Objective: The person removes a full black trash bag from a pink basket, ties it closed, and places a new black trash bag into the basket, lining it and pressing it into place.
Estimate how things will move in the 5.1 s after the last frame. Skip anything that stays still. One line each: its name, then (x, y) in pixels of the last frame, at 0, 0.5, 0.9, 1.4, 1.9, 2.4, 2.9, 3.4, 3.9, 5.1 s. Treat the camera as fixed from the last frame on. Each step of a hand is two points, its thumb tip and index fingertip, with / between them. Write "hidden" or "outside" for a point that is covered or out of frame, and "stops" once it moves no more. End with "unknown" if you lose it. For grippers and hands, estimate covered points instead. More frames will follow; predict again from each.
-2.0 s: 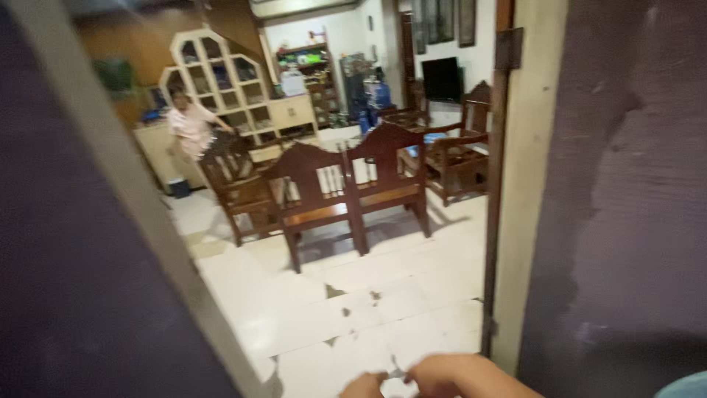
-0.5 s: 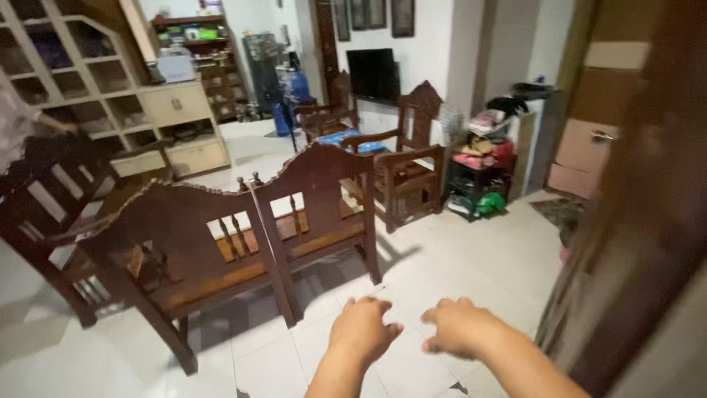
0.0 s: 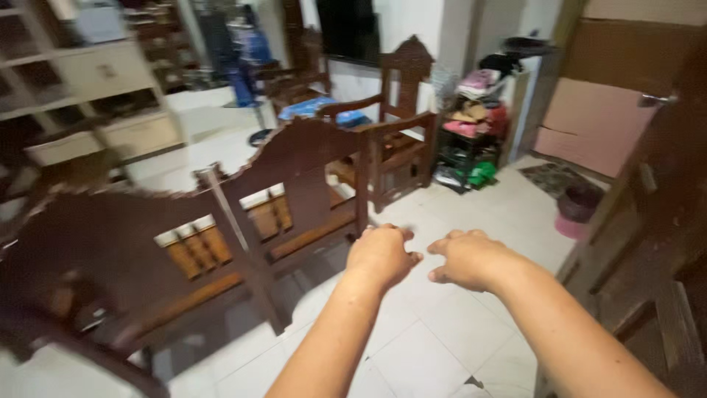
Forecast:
left hand: (420, 257)/(411, 234) (434, 171)/(430, 159) (435, 132)/(433, 125) (447, 113)/(451, 109) (473, 96)/(476, 94) (496, 85)/(499, 82) (520, 64)/(525, 65) (536, 60)/(540, 61) (532, 56)/(539, 56) (575, 53)/(584, 54)
right hand: (435, 276)/(432, 247) (442, 187)/(446, 176) (440, 143)/(445, 137) (451, 125)/(457, 120) (473, 108)/(480, 106) (497, 90)/(505, 89) (515, 70)/(527, 63) (532, 63)/(556, 53) (521, 61)/(544, 60) (564, 60)/(579, 60)

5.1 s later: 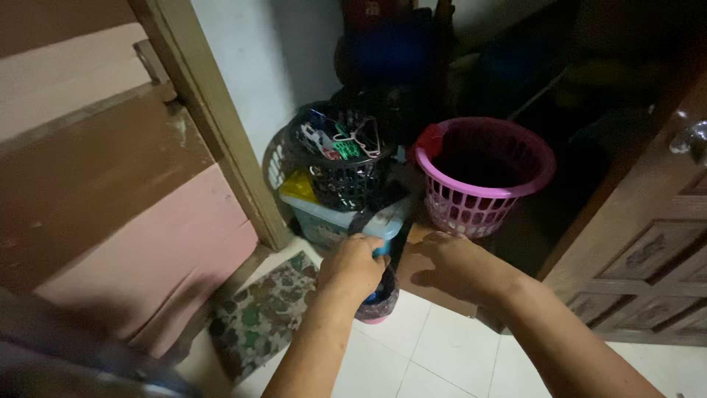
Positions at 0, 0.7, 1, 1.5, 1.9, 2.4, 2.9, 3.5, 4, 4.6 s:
left hand: (383, 256)/(379, 240) (372, 211)/(372, 202) (363, 189)/(364, 180) (369, 192)/(375, 182) (362, 189)/(369, 179) (333, 174)/(344, 173) (341, 193)/(352, 188) (345, 202)/(361, 192) (349, 200)/(368, 187) (354, 247)/(371, 239)
right hand: (418, 281)/(411, 252) (397, 229)/(391, 212) (371, 209)/(385, 179) (369, 215)/(392, 189) (361, 209)/(383, 183) (327, 195)/(357, 174) (325, 204)/(357, 189) (332, 210)/(364, 204) (343, 215)/(371, 202) (345, 251)/(367, 241)

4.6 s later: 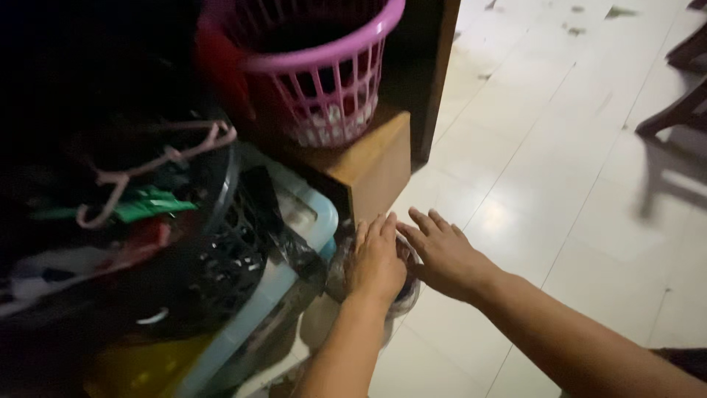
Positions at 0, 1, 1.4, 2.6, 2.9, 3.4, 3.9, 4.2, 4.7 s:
black trash bag: (404, 282) (404, 282) (387, 278) (415, 274) (414, 285) (422, 268) (422, 259) (423, 257) (417, 255)
small pink waste basket: (404, 290) (404, 290) (389, 278) (415, 276) (414, 285) (422, 269) (422, 260) stops
left hand: (399, 252)/(391, 217) (390, 294)/(374, 263) (381, 305)/(386, 302) (385, 290)/(383, 254) (393, 287)/(372, 261) (398, 271)/(377, 252) (401, 268)/(378, 246) (398, 262)/(376, 245) (397, 258)/(373, 257)
right hand: (408, 268)/(399, 224) (406, 318)/(400, 297) (430, 277)/(422, 266) (430, 307)/(424, 309) (450, 311)/(435, 294) (430, 300)/(430, 303) (431, 291)/(430, 293) (444, 290)/(431, 276) (426, 291)/(426, 272)

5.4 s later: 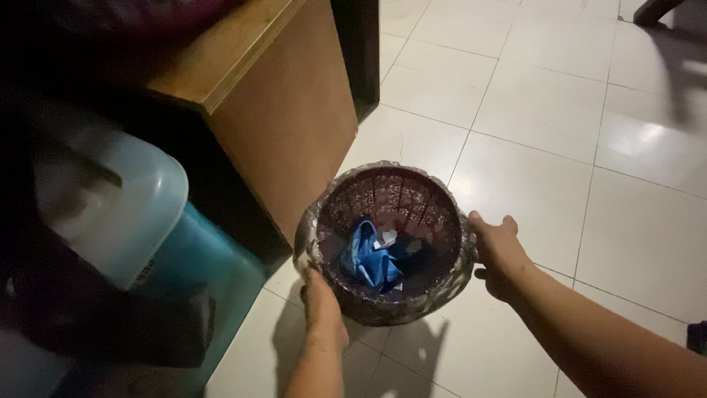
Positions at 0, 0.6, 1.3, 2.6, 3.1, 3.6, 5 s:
black trash bag: (384, 243) (380, 247) (383, 247) (401, 236) (396, 204) (396, 209) (386, 237)
small pink waste basket: (387, 243) (389, 227) stops
left hand: (308, 269)/(312, 285) (301, 273)/(297, 261) (314, 215)/(310, 214) (333, 187)/(341, 165) (392, 314)/(389, 253) (377, 293)/(388, 277) (328, 222)/(304, 212)
right hand: (470, 215)/(510, 226) (435, 262)/(426, 245) (435, 181)/(471, 167) (412, 154)/(406, 139) (424, 336)/(409, 278) (450, 269)/(445, 263) (449, 217)/(456, 203)

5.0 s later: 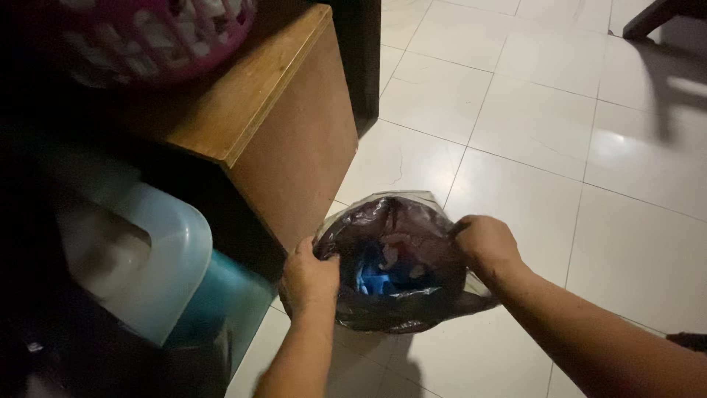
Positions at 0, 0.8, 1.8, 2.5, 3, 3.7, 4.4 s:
black trash bag: (392, 265) (404, 267) (390, 260) (400, 253) (397, 285) (389, 251) (376, 296)
left hand: (338, 254)/(313, 242) (295, 311)/(297, 302) (405, 277)/(357, 248) (434, 268)/(410, 242) (345, 308)/(322, 238) (416, 257)/(403, 226) (435, 295)/(350, 210)
right hand: (451, 245)/(457, 229) (462, 229)/(459, 234) (389, 334)/(365, 312) (391, 289)/(386, 263) (408, 291)/(394, 268) (407, 286)/(399, 238) (374, 269)/(357, 247)

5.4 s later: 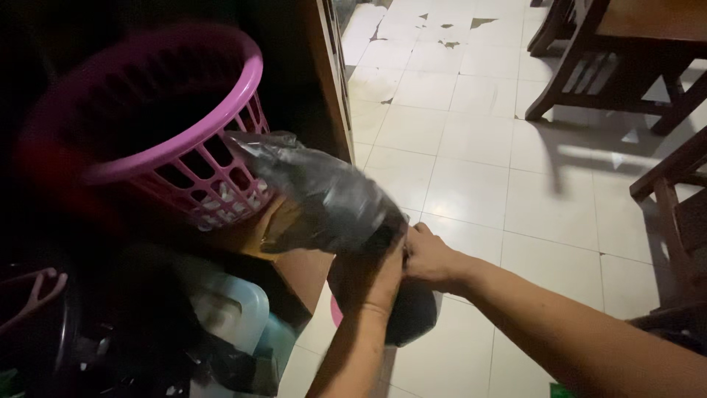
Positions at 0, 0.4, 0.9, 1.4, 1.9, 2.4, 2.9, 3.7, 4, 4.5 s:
black trash bag: (359, 232) (377, 233) (455, 226) (474, 145) (399, 147) (418, 121) (420, 114) (473, 163) (442, 146) (461, 163)
left hand: (403, 228)/(377, 219) (414, 231)/(400, 244) (519, 185)/(483, 193) (550, 182)/(493, 134) (465, 182)/(437, 174) (433, 137)/(428, 165) (512, 89)/(459, 99) (480, 160)/(477, 163) (493, 158)/(478, 147) (443, 180)/(441, 195)
right hand: (386, 277)/(391, 239) (406, 264)/(411, 262) (477, 241)/(476, 238) (491, 181)/(485, 187) (456, 153)/(445, 150) (458, 66)/(430, 42) (489, 122)/(473, 116) (473, 127)/(450, 167) (427, 136)/(420, 131) outside

